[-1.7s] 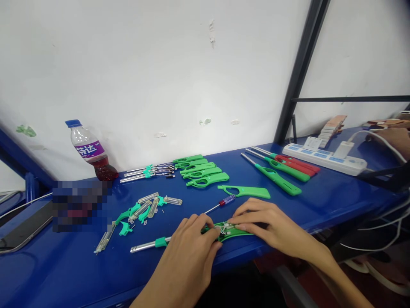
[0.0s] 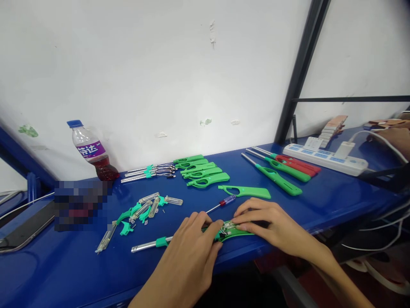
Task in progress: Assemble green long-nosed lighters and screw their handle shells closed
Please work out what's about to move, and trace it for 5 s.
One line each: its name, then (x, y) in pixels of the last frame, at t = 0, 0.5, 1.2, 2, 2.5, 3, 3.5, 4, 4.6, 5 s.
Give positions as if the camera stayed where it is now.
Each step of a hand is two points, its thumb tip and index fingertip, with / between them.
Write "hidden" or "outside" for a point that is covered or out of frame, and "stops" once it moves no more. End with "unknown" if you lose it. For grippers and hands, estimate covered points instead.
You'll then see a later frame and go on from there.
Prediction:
green handle shell half: (246, 192) (246, 192) (246, 192) (250, 188) (227, 225) (223, 230) (223, 230) (224, 230) (223, 230) (229, 228)
left hand: (214, 239)/(225, 228) (210, 239)/(219, 212) (186, 230)/(197, 230) (183, 227)/(193, 223) (185, 223)/(194, 210) (189, 233)/(199, 231) (187, 232)/(195, 237) (185, 234)/(195, 237) (181, 229)/(183, 235) (198, 231)/(206, 228)
right hand: (238, 227)/(227, 223) (237, 228)/(227, 222) (238, 229)/(236, 228) (256, 192)/(251, 185) (243, 229)/(231, 217) (235, 234)/(225, 223) (235, 237)/(224, 229) (238, 239)/(224, 225) (236, 239)/(224, 231) (235, 236)/(226, 222)

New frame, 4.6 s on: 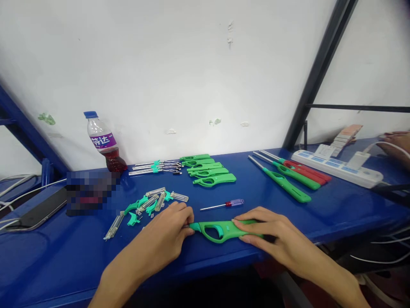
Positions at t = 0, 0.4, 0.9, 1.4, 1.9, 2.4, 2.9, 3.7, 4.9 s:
green long-nosed lighter: (204, 229) (212, 228) (215, 218) (217, 221) (217, 224) (208, 221) (194, 231) stops
green handle shell half: (229, 229) (235, 228) (240, 222) (243, 227) (241, 226) (225, 218) hidden hidden hidden
small screwdriver with red and blue handle: (223, 205) (223, 205) (223, 205) (223, 205) (223, 205) (223, 205) (223, 205) (223, 205) (234, 204)
left hand: (186, 224)/(189, 230) (204, 227)/(212, 226) (199, 216)/(203, 217) (200, 216)/(208, 221) (205, 225)/(219, 217) (192, 226)/(204, 224) (165, 212)/(175, 215) (164, 203)/(169, 206) (174, 204)/(177, 211)
right hand: (242, 239)/(230, 230) (240, 236)/(231, 222) (247, 229)/(236, 213) (252, 237)/(238, 215) (247, 230)/(234, 215) (245, 227)/(232, 215) (245, 226)/(230, 212) (248, 218)/(232, 202) (247, 214)/(244, 214)

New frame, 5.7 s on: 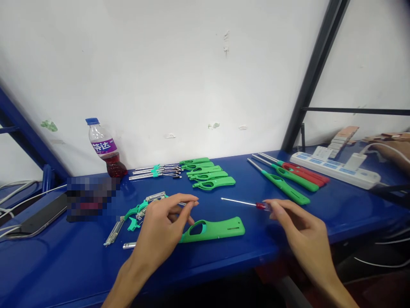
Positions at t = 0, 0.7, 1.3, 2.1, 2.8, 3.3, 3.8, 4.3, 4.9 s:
small screwdriver with red and blue handle: (250, 204) (243, 212) (242, 212) (245, 211) (259, 217) (259, 203) (249, 201) (253, 201) (254, 201)
tiny screw: (197, 201) (213, 207) (213, 208) (217, 209) (231, 223) hidden hidden hidden hidden
left hand: (195, 203)/(198, 204) (216, 203)/(215, 206) (216, 203)/(214, 206) (218, 206)/(218, 209) (226, 223)/(237, 217) (241, 217)/(246, 198) (233, 219)/(243, 207) (236, 222)/(247, 211) (237, 224)/(248, 216)
right hand: (270, 205)/(263, 205) (267, 211)/(259, 210) (266, 211)/(258, 212) (268, 210)/(260, 210) (280, 207)/(275, 206) (268, 190)/(263, 180) (251, 188)/(244, 177) (254, 187)/(245, 173) (255, 188)/(246, 172)

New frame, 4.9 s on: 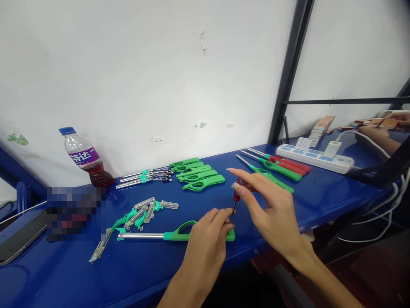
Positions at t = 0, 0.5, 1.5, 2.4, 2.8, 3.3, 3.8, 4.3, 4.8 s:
green long-nosed lighter: (183, 234) (185, 234) (173, 246) (187, 231) (187, 230) (152, 251) stops
small screwdriver with red and blue handle: (236, 199) (235, 202) (234, 208) (202, 203) (201, 202) (196, 206) (199, 204) stops
left hand: (226, 222)/(237, 213) (228, 224)/(238, 218) (218, 240)/(226, 226) (199, 234)/(199, 223) (201, 225)/(203, 220) (200, 216)/(208, 223) stops
right hand: (238, 186)/(228, 171) (235, 190)/(225, 180) (233, 193)/(227, 186) (202, 190)/(193, 193) (187, 192)/(211, 191) (192, 183)/(185, 185) (187, 189)/(206, 192) (191, 189)/(199, 192) (191, 193)/(202, 197)

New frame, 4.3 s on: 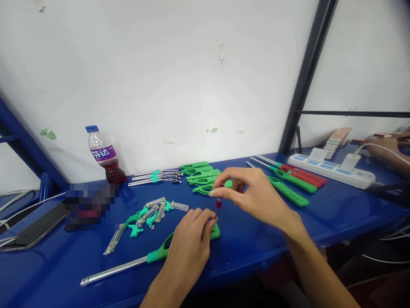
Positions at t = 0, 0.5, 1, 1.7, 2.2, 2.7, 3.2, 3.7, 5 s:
green long-nosed lighter: (165, 250) (165, 251) (165, 251) (165, 251) (165, 250) (165, 251) (165, 250) (198, 235) (172, 199)
small screwdriver with red and blue handle: (218, 204) (218, 205) (221, 207) (221, 207) (221, 206) (221, 206) (221, 192) (216, 209) hidden
left hand: (211, 217)/(217, 226) (211, 218)/(218, 226) (210, 219)/(219, 226) (211, 220)/(219, 227) (211, 219)/(219, 228) (210, 220)/(218, 227) (209, 219)/(217, 223) (205, 234)/(214, 231) (139, 207)/(162, 205)
right hand: (209, 190)/(215, 194) (210, 194)/(218, 199) (210, 185)/(234, 194) (207, 197)/(220, 201) (211, 193)/(232, 198) (206, 201)/(235, 196) (221, 187)/(231, 189) (228, 214)/(229, 209) (194, 198)/(173, 187)

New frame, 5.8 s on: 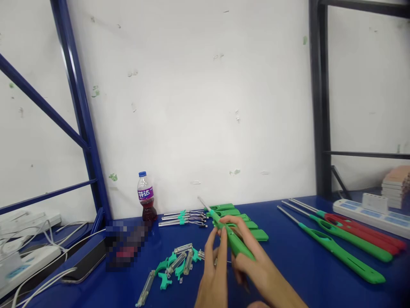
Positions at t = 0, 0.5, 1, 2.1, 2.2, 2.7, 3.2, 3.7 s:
green long-nosed lighter: (227, 234) (224, 237) (221, 239) (226, 239) (227, 239) (224, 237) (210, 241) (210, 238)
left hand: (240, 271)/(224, 229) (229, 254)/(212, 224) (223, 246)/(210, 225) (224, 245)/(217, 223) (224, 244)/(218, 223) (216, 249)/(202, 217) (220, 261)/(198, 220) (217, 264)/(198, 221)
right hand: (236, 268)/(218, 221) (233, 268)/(216, 218) (226, 263)/(215, 218) (236, 273)/(219, 218) (237, 271)/(219, 217) (235, 268)/(218, 219) (235, 288)/(200, 241) (233, 287)/(199, 243)

